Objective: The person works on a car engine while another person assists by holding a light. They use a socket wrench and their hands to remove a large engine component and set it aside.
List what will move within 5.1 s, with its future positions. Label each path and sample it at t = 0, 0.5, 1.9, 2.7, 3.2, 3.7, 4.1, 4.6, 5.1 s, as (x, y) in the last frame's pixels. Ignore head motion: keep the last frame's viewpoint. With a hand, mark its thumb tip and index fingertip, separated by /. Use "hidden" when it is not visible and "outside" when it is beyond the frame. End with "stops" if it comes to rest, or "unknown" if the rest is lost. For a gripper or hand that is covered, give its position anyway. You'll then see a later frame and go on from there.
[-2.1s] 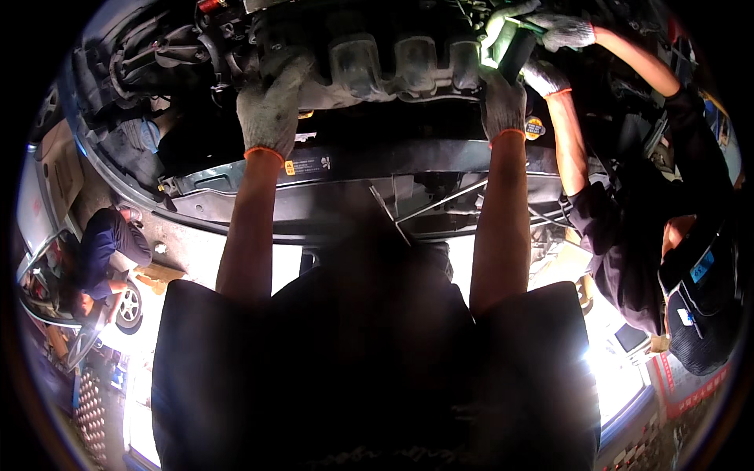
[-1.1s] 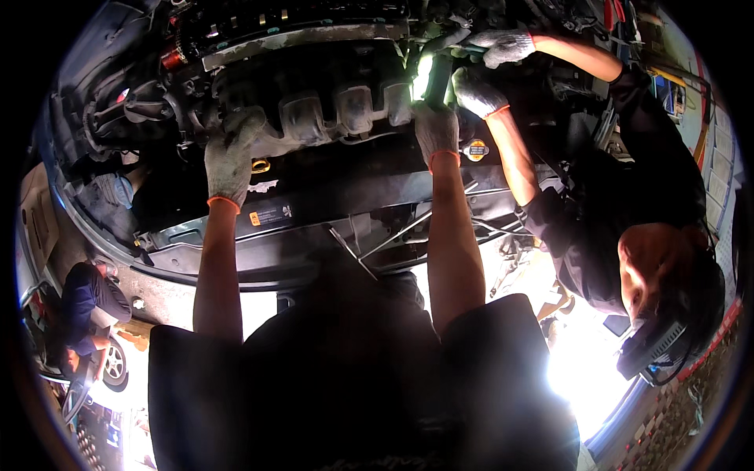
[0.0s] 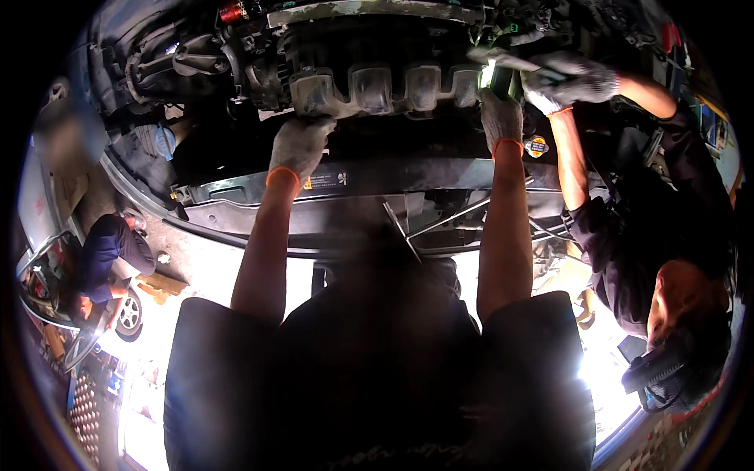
gray plastic intake manifold: (397, 89) (380, 90) (401, 71) (418, 83) (435, 80) (389, 87) (387, 92) (392, 89) (371, 86)
black handheld work light: (501, 78) (491, 65) (492, 59) (506, 68) (526, 79) (496, 70) (495, 72) (505, 67) (491, 66)
oil dipstick with yellow loop handle: (318, 136) (317, 143) (185, 221) (132, 150) stops
left hand: (325, 122)/(318, 123) (303, 145)/(300, 155) (204, 212)/(210, 209) (147, 146)/(150, 142) (154, 118)/(142, 126) (312, 94)/(311, 82) (321, 92)/(314, 84) (313, 93)/(308, 83) (285, 100)/(277, 101)
right hand: (482, 86)/(480, 89) (471, 84)/(475, 93) (476, 76)/(479, 74) (484, 88)/(488, 87) (498, 109)/(499, 114) (475, 86)/(476, 92) (470, 88)/(477, 97) (489, 87)/(490, 96) (469, 83)/(477, 85)

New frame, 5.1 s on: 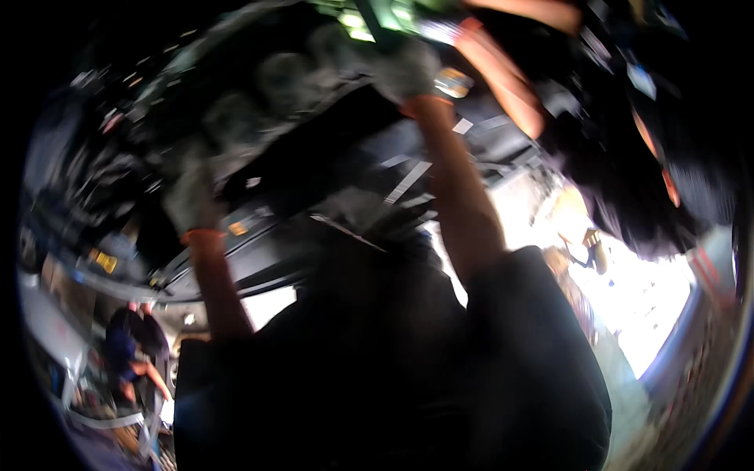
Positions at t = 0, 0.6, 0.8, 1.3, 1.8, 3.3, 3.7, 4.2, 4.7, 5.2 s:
gray plastic intake manifold: (259, 104) (246, 88) (250, 88) (253, 94) (248, 106) (260, 108) (261, 102) (275, 112) (288, 132) (308, 137)
black handheld work light: (375, 19) (364, 29) (378, 28) (418, 21) (424, 22) (423, 28) (428, 23) (442, 30) (430, 69) (453, 72)
left hand: (194, 157)/(192, 158) (192, 145)/(181, 130) (193, 144)/(178, 135) (180, 135)/(184, 134) (179, 140)/(181, 139) (197, 136)/(194, 131) (193, 139)/(191, 131) (202, 160)/(199, 149) (224, 205)/(215, 202) (241, 207)/(237, 216)
right hand: (356, 49)/(372, 44) (370, 30)/(368, 29) (359, 39)/(371, 34) (379, 40)/(375, 30) (379, 46)/(381, 35) (378, 61)/(378, 59) (378, 63)/(376, 54) (394, 65)/(395, 57) (384, 89)/(384, 91) (415, 109)/(410, 102)

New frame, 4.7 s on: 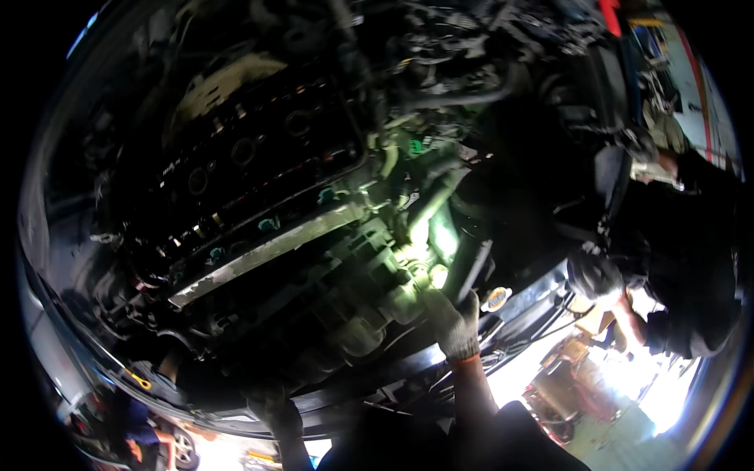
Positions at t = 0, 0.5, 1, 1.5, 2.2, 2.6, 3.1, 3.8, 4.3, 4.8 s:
gray plastic intake manifold: (332, 330) (350, 329) (341, 328) (315, 348) (323, 347) (319, 351) (353, 340) (341, 331) stops
black handheld work light: (468, 271) (489, 270) (474, 309) (292, 261) (331, 297) (307, 294) (312, 279) (314, 266) (324, 251) (332, 254)
left hand: (272, 382)/(258, 370) (287, 382)/(282, 386) (290, 385)/(275, 375) (314, 385)/(295, 379) (302, 388)/(269, 369) (282, 346)/(272, 326) (335, 319)/(320, 316) (321, 301)/(297, 299) (333, 292)/(309, 291) (335, 288)/(309, 285)
right hand: (424, 295)/(424, 294) (450, 304)/(447, 301) (439, 362)/(436, 343) (320, 295)/(332, 279) (355, 326)/(354, 308) (338, 325)/(346, 304) (345, 318)/(353, 297) (335, 302)/(343, 274) (347, 288)/(356, 266) (357, 284)/(362, 264)

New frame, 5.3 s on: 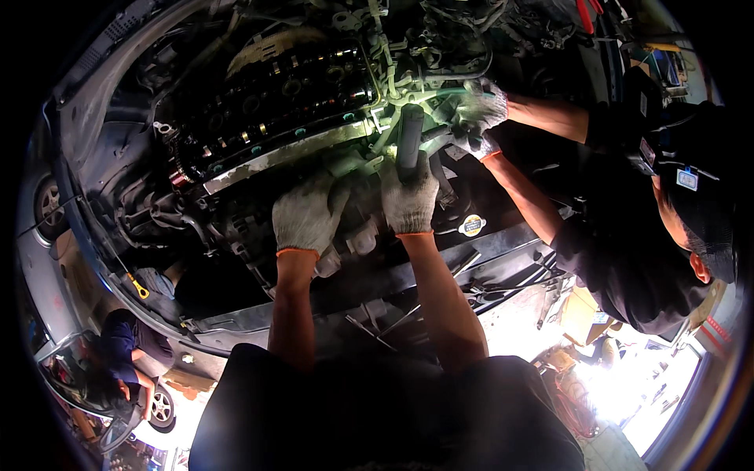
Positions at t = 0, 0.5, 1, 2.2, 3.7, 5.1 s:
gray plastic intake manifold: (350, 230) (344, 227) (350, 229) (347, 223) (319, 236) (329, 233)
black handheld work light: (409, 139) (419, 163) (416, 172) (413, 173) (395, 178) (403, 174)
left hand: (346, 188)/(329, 185) (358, 183)/(334, 180) (360, 182)/(339, 183) (350, 188)/(332, 179) (296, 263)/(278, 252) (294, 264)/(275, 250)
right hand: (386, 161)/(400, 163) (392, 180)/(407, 175) (395, 195)/(413, 189) (391, 198)/(406, 191) (386, 196)/(398, 180) (397, 201)/(405, 193)

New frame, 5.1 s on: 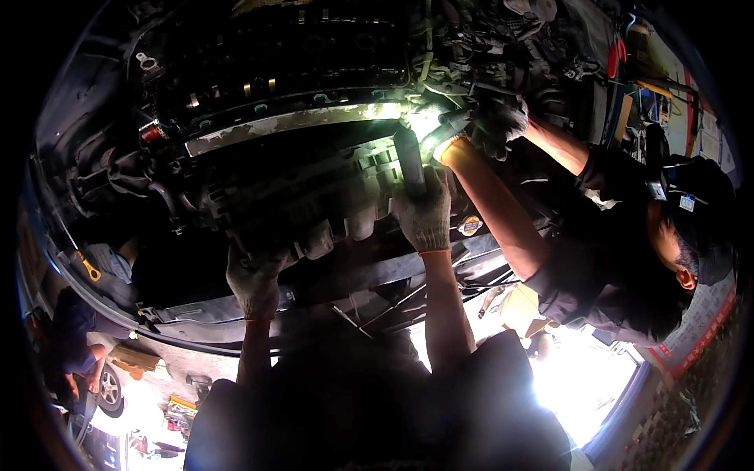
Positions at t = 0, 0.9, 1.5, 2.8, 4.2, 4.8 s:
gray plastic intake manifold: (324, 214) (325, 217) (325, 212) (324, 211) (312, 190) (331, 202)
black handheld work light: (410, 161) (445, 157) (438, 157) (430, 156) (392, 140) (407, 184)
left hand: (282, 247)/(257, 228) (276, 253)/(259, 231) (280, 245)/(257, 229) (285, 241)/(255, 227) (264, 229)/(248, 218) (280, 222)/(278, 213)
right hand: (399, 189)/(408, 181) (405, 165)/(415, 173) (398, 170)/(412, 173) (398, 175)/(410, 178) (376, 168)/(393, 159) (386, 212)/(397, 207)

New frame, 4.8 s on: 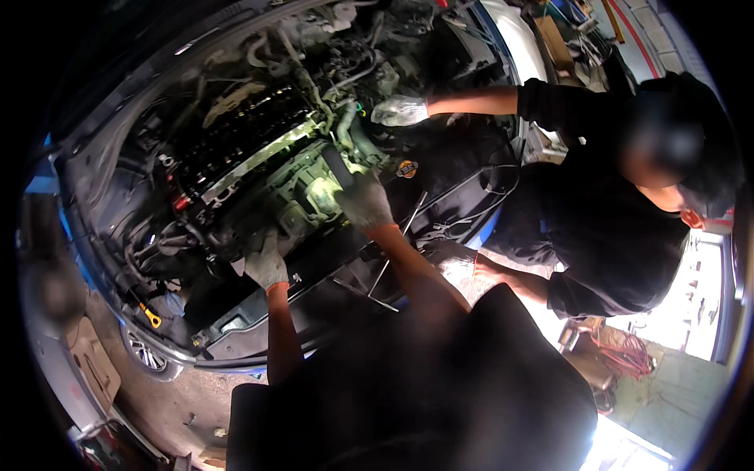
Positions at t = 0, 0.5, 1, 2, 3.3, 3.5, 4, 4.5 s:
black handheld work light: (339, 170) (410, 228) (390, 236) (365, 221) (356, 260) (356, 260) (352, 252) (326, 153)
left hand: (269, 232)/(267, 229) (265, 223)/(260, 220) (277, 218)/(267, 222) (267, 224)/(260, 221) (264, 224)/(253, 223) (263, 221)/(254, 217) (269, 236)/(263, 230) (273, 239)/(269, 238)
right hand: (339, 197)/(346, 190) (381, 255)/(391, 242) (384, 265)/(385, 235) (350, 246)/(359, 240) (347, 176)/(356, 170) (352, 168)/(361, 174) (346, 267)/(358, 248) (321, 181)/(334, 177)

